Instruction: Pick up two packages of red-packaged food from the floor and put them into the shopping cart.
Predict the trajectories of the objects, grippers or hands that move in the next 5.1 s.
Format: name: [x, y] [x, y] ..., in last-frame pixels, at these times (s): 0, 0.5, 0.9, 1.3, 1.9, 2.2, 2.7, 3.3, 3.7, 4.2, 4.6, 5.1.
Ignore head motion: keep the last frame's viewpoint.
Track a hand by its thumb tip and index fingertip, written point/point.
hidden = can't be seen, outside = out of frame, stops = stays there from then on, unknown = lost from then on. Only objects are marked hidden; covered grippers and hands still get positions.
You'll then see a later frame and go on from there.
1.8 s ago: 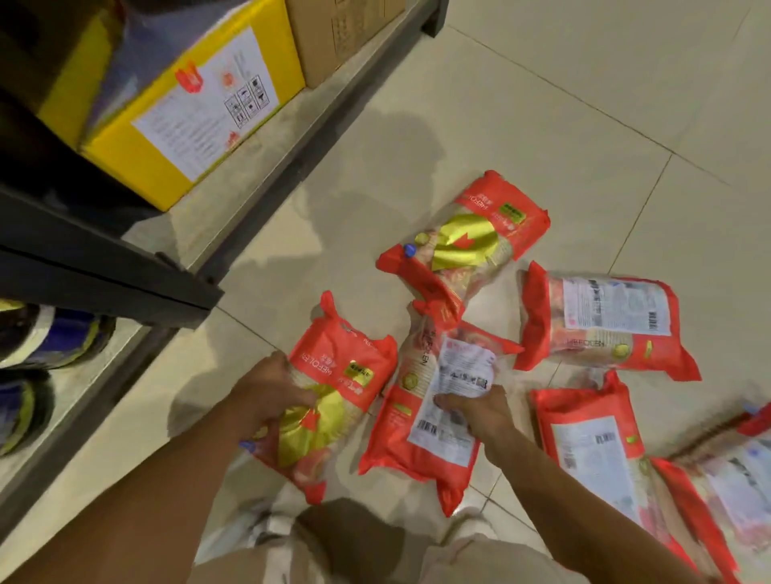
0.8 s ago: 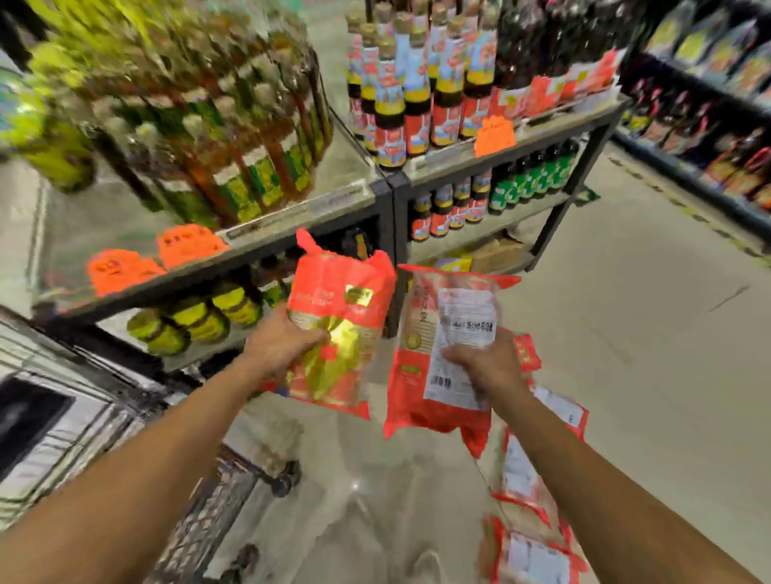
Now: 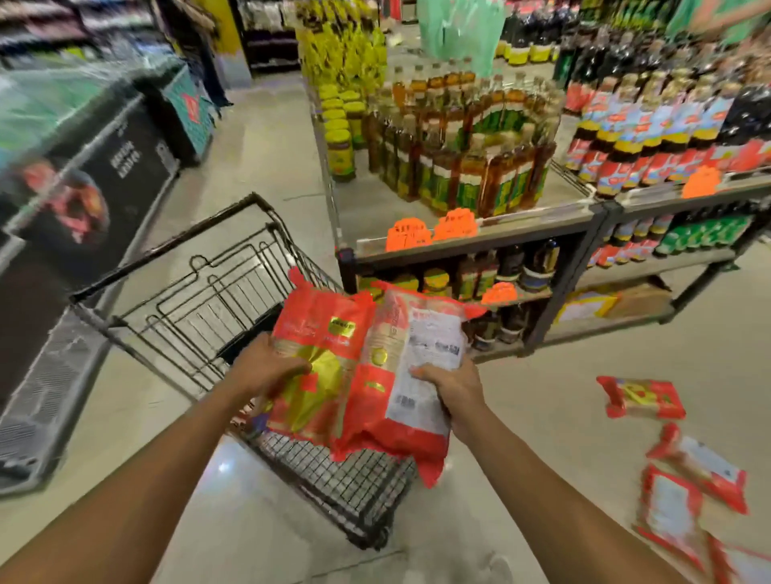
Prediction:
red food package with gold emblem: [313, 361] [278, 347] [305, 367] [319, 377] [324, 369] stops
red food package with white label: [404, 376] [348, 393] [338, 399] [349, 400] stops
red food package with white label: [741, 566] [741, 566] [741, 566] [741, 566] [741, 566] [741, 566] [741, 566] [741, 566] [741, 566] outside [732, 579] outside
left hand: [317, 367]/[289, 350] [275, 343]/[259, 337] [306, 362]/[292, 359] [312, 369]/[309, 366] [362, 379]/[381, 350] [513, 527]/[553, 477] outside outside outside outside outside/[723, 549] outside
right hand: [406, 372]/[422, 354] [345, 381]/[370, 377] [341, 400]/[353, 387] [348, 399]/[361, 397] [374, 375]/[416, 374] [528, 577]/[607, 583] outside outside outside outside outside outside

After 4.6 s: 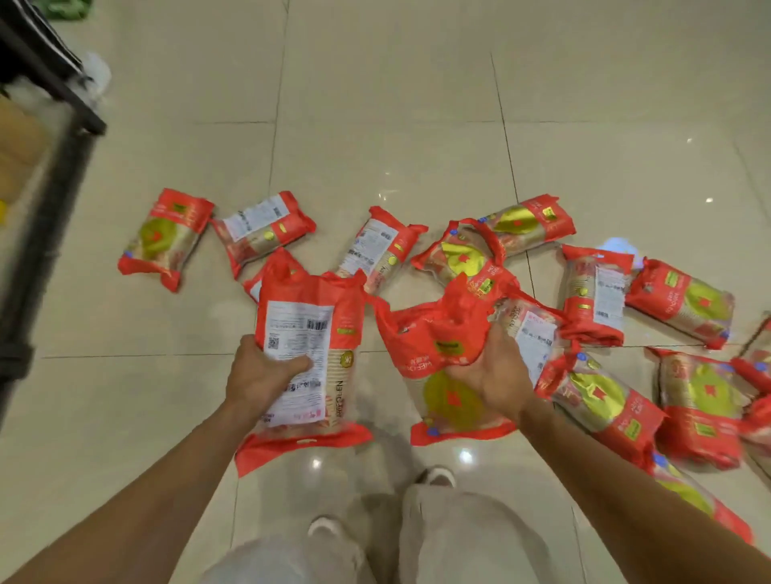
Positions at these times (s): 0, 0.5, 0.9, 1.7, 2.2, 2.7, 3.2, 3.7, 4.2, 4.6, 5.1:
red food package with gold emblem: [448, 367] hidden hidden hidden outside hidden hidden hidden hidden hidden hidden
red food package with white label: [254, 287] [254, 287] [254, 287] [254, 287] [254, 287] [254, 287] [254, 287] [254, 287] [254, 287] [254, 287] [288, 292]

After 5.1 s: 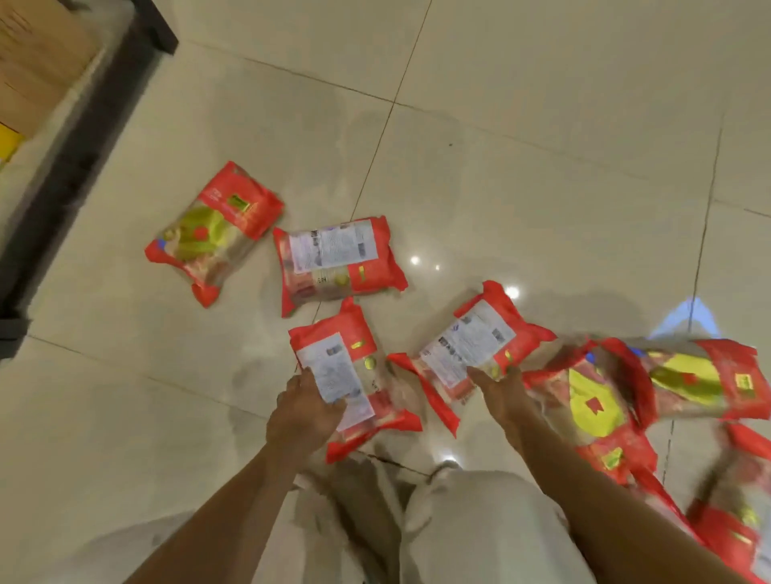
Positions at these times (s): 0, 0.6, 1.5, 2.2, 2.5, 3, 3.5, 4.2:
left hand: [347, 396]/[309, 370] [336, 378]/[305, 361] unknown

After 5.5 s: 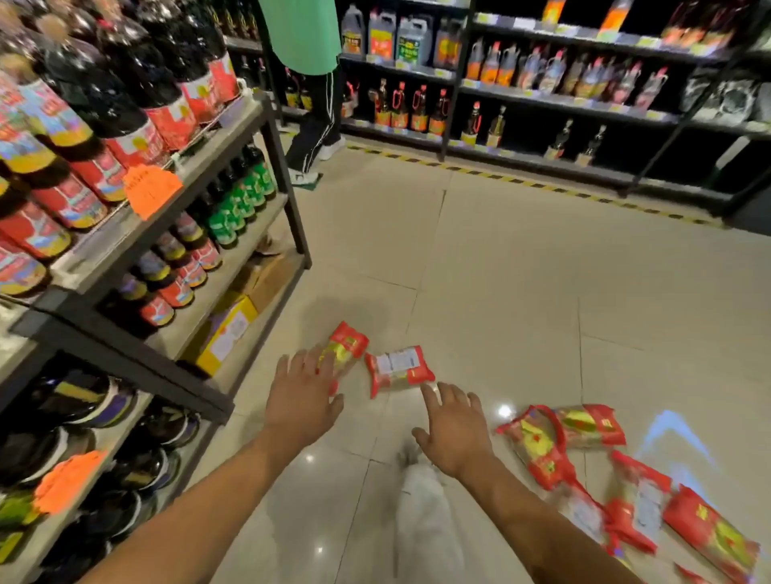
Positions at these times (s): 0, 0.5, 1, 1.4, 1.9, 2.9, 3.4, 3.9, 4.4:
red food package with gold emblem: [342, 350] [342, 350] [340, 356] [341, 368] [308, 336] hidden hidden hidden outside
red food package with white label: [399, 368] [399, 368] [397, 369] [401, 377] [376, 295] outside outside outside outside
left hand: [337, 409]/[322, 366] [351, 317]/[334, 301] [341, 349]/[325, 333] [345, 359]/[332, 355] [310, 323]/[291, 324] unknown
right hand: [412, 423]/[425, 381] [394, 345]/[397, 326] [387, 364]/[380, 346] [394, 375]/[389, 361] [374, 291]/[377, 277] outside unknown

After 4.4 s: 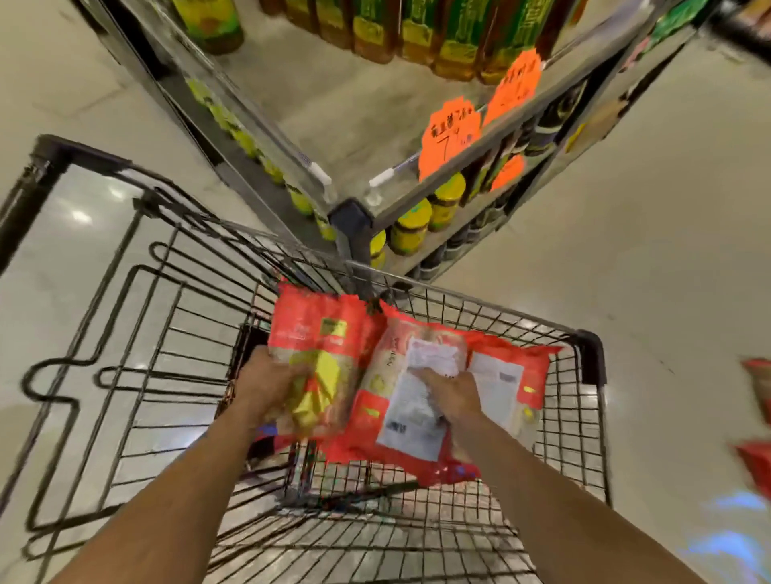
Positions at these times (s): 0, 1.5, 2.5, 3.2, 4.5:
left hand: [318, 366]/[283, 364] outside outside outside outside
right hand: [407, 367]/[439, 381] outside outside outside outside

